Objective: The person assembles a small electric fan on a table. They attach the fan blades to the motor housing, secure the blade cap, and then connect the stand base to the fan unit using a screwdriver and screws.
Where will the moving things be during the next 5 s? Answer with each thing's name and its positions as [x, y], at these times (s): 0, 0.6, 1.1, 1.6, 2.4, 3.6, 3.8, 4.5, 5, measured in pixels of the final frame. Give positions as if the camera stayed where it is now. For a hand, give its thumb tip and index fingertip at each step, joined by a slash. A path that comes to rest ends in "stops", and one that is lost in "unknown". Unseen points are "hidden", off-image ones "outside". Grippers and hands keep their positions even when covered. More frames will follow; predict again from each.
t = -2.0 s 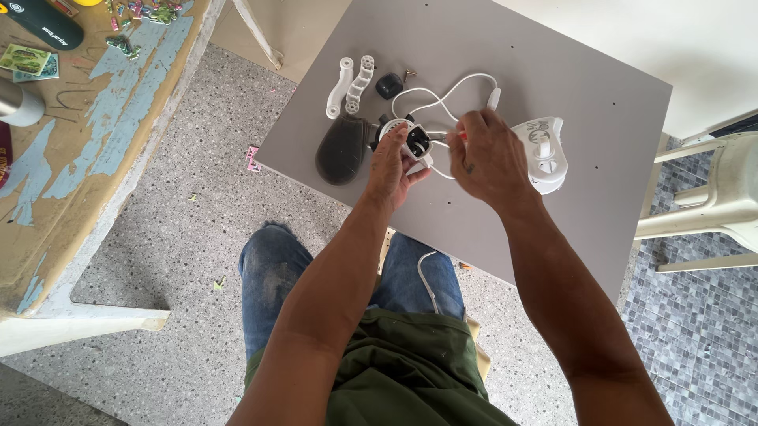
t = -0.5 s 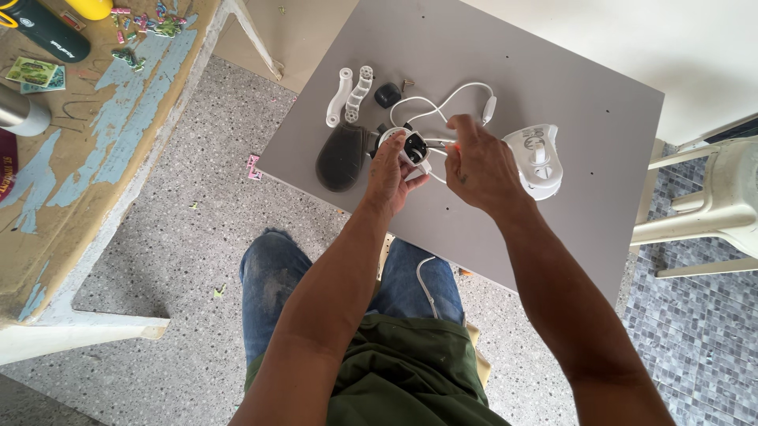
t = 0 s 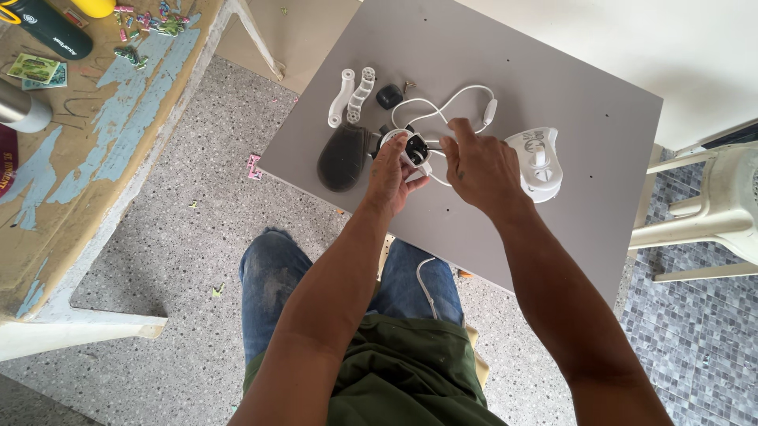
white fan motor housing with cord: [403, 147] [404, 149] [404, 148] [406, 148] [405, 149] [409, 152] [409, 153] [404, 128] [395, 119]
orange-handled screwdriver: [443, 142] [452, 142] [460, 144] [455, 148] [451, 148] [445, 147] [446, 147] [437, 132] [436, 129]
left hand: [401, 137]/[408, 134] [407, 143]/[410, 136] [404, 139]/[409, 135] [408, 139]/[413, 135] [409, 140]/[413, 136] [413, 144]/[415, 138] [413, 145]/[415, 139] [406, 122]/[411, 113] [398, 115]/[402, 105]
right hand: [447, 143]/[454, 130] [452, 139]/[459, 131] [457, 145]/[466, 136] [452, 152]/[459, 146] [449, 152]/[455, 145] [449, 141]/[457, 133] [453, 143]/[456, 129] [438, 132]/[440, 116] [433, 123]/[439, 122]

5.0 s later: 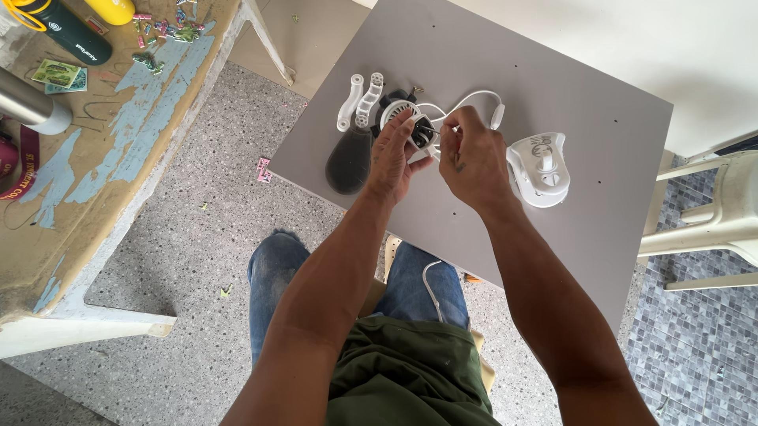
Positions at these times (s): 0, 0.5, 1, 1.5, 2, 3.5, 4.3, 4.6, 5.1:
white fan motor housing with cord: [406, 124] [407, 124] [412, 133] [413, 134] [410, 138] [405, 135] [405, 129] [404, 127] [418, 139]
orange-handled screwdriver: [448, 134] [462, 138] [454, 147] [452, 149] [438, 153] [440, 159] [437, 161] [438, 162] [448, 155]
left hand: [410, 121]/[413, 111] [397, 114]/[410, 111] [403, 121]/[415, 119] [404, 124]/[416, 122] [409, 131]/[413, 125] [408, 137]/[407, 125] [408, 133]/[402, 115] [407, 135]/[400, 116] [409, 123]/[420, 133]
right hand: [444, 129]/[450, 127] [456, 135]/[462, 133] [444, 148]/[454, 144] [442, 150]/[452, 145] [442, 148]/[460, 158] [443, 153]/[450, 153] [443, 173]/[446, 165] [447, 162]/[445, 166] [451, 163]/[459, 153]

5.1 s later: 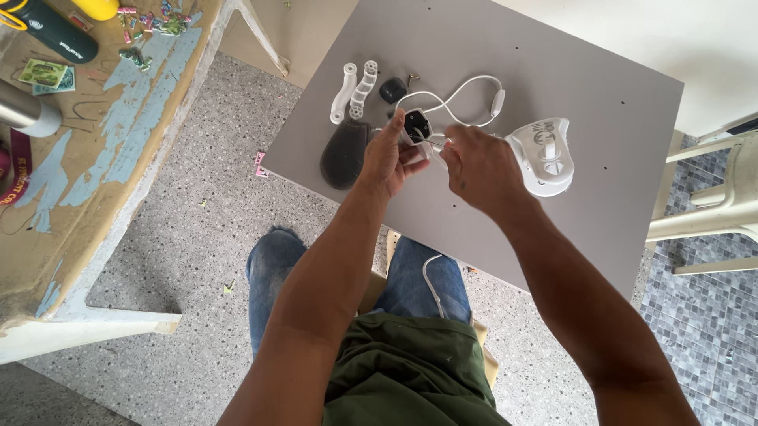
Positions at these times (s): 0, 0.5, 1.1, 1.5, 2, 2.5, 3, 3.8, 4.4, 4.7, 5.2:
white fan motor housing with cord: [411, 128] [420, 131] [401, 118] [403, 117] [401, 118] [398, 114] [395, 119] [399, 124] [394, 116] stops
left hand: [400, 112]/[413, 122] [415, 119]/[423, 125] [409, 128]/[397, 105] [410, 127]/[401, 105] [408, 125]/[398, 103] [403, 125]/[394, 103] [400, 125]/[391, 108] [406, 131]/[396, 114] [400, 125]/[392, 107] stops
right hand: [444, 151]/[451, 141] [449, 147]/[461, 142] [445, 149]/[454, 149] [445, 153]/[458, 146] [441, 157]/[451, 154] [436, 151]/[452, 156] [445, 143]/[451, 145] [446, 144]/[455, 141] [436, 158]/[445, 151] stops

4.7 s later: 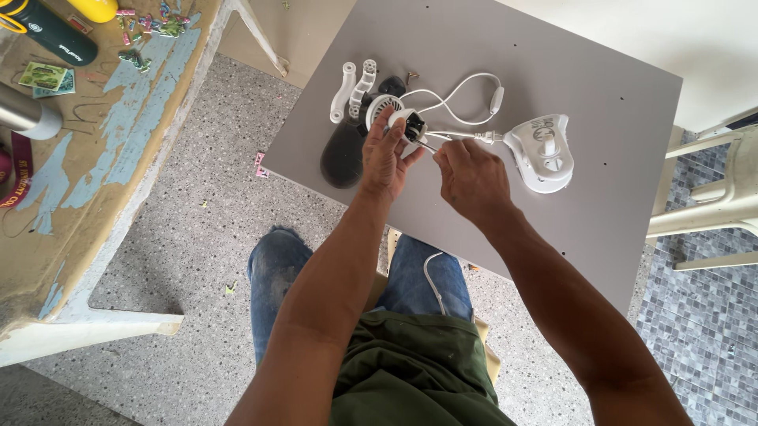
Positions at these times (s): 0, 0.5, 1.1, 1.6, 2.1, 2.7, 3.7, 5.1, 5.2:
white fan motor housing with cord: [397, 118] [396, 119] [394, 117] [395, 118] [389, 125] [380, 130] [407, 150] [404, 136] [405, 137]
orange-handled screwdriver: [432, 150] [430, 148] [439, 151] [436, 152] [459, 149] [459, 169] [464, 162] hidden hidden
small black cap: [392, 86] [392, 86] [392, 86] [392, 86] [392, 86] [392, 86] [392, 86] [435, 143] [434, 144]
left hand: [401, 125]/[392, 106] [402, 125]/[390, 107] [399, 127]/[388, 106] [402, 127]/[391, 108] [396, 131]/[387, 115] [384, 137]/[381, 119] [418, 164]/[415, 144] [414, 137]/[410, 128] [416, 136]/[413, 125]
right hand: [437, 156]/[446, 158] [434, 153]/[449, 155] [446, 141]/[442, 140] [439, 150]/[444, 138] [462, 147]/[456, 145] [455, 174]/[464, 157] [414, 99]/[401, 76] [437, 158]/[445, 130] [428, 164]/[439, 129]

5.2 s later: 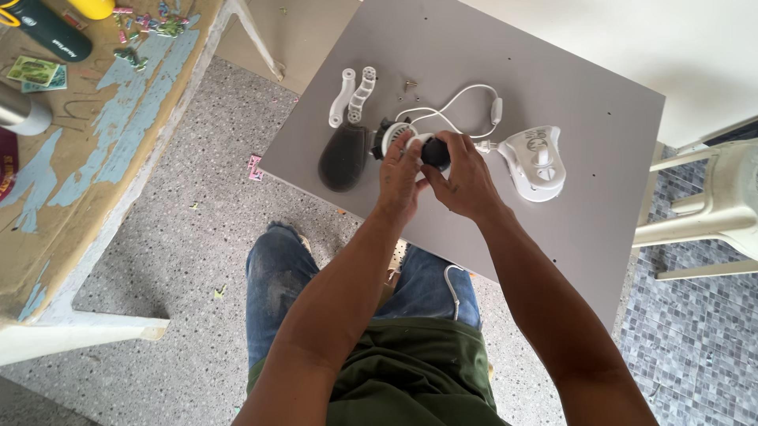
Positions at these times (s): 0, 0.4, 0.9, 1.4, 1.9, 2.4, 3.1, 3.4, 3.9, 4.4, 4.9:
white fan motor housing with cord: [405, 143] [406, 146] [414, 136] [421, 134] [421, 133] [422, 136] [417, 148] [417, 149] [422, 145] [423, 142] [429, 136]
small black cap: [435, 151] [439, 153] [451, 151] [456, 150] [456, 150] [455, 151] [453, 154] [445, 154] [447, 156] [446, 150] [442, 162]
left hand: [416, 143]/[413, 132] [419, 150]/[411, 136] [433, 151]/[412, 124] [441, 149]/[417, 121] [436, 147]/[422, 121] [439, 154]/[424, 129] [435, 152]/[419, 135] [456, 165]/[421, 138] [457, 160]/[436, 135] [457, 155]/[441, 136] [454, 164]/[445, 138]
right hand: [427, 171]/[440, 137] [431, 166]/[444, 136] [449, 168]/[449, 141] [452, 168]/[454, 140] [453, 166]/[458, 139] [450, 166]/[455, 141] [446, 164]/[452, 141] [445, 172]/[450, 140] [469, 152]/[442, 145] [469, 148]/[442, 140] [459, 155]/[444, 138]

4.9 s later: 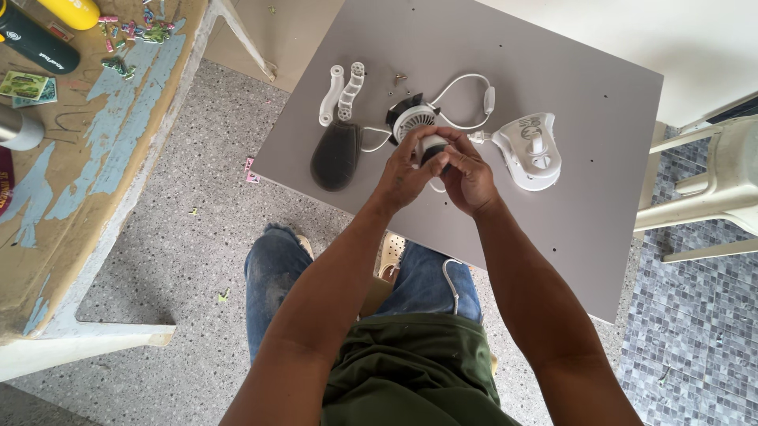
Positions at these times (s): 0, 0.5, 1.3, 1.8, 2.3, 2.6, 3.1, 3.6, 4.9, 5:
white fan motor housing with cord: [419, 129] [423, 130] [416, 138] [427, 127] [431, 143] [427, 142] [421, 138] [416, 143] stops
small black cap: [434, 154] [438, 155] [436, 142] [460, 149] [457, 174] [449, 176] [450, 165] [441, 173] [429, 178] [433, 177]
left hand: [445, 155]/[436, 130] [449, 158]/[436, 131] [420, 127]/[430, 123] [442, 149]/[450, 128] [454, 151]/[453, 143] [449, 152]/[450, 155] [443, 140]/[441, 142] [436, 150]/[437, 153] [423, 163]/[413, 157] [424, 166]/[410, 159]
right hand: [450, 146]/[435, 130] [455, 150]/[438, 130] [447, 147]/[441, 126] [452, 142]/[448, 132] [465, 153]/[454, 142] [460, 157]/[454, 140] [465, 160]/[455, 145] [455, 156]/[441, 147] [329, 172]/[351, 118] [331, 166]/[356, 131]

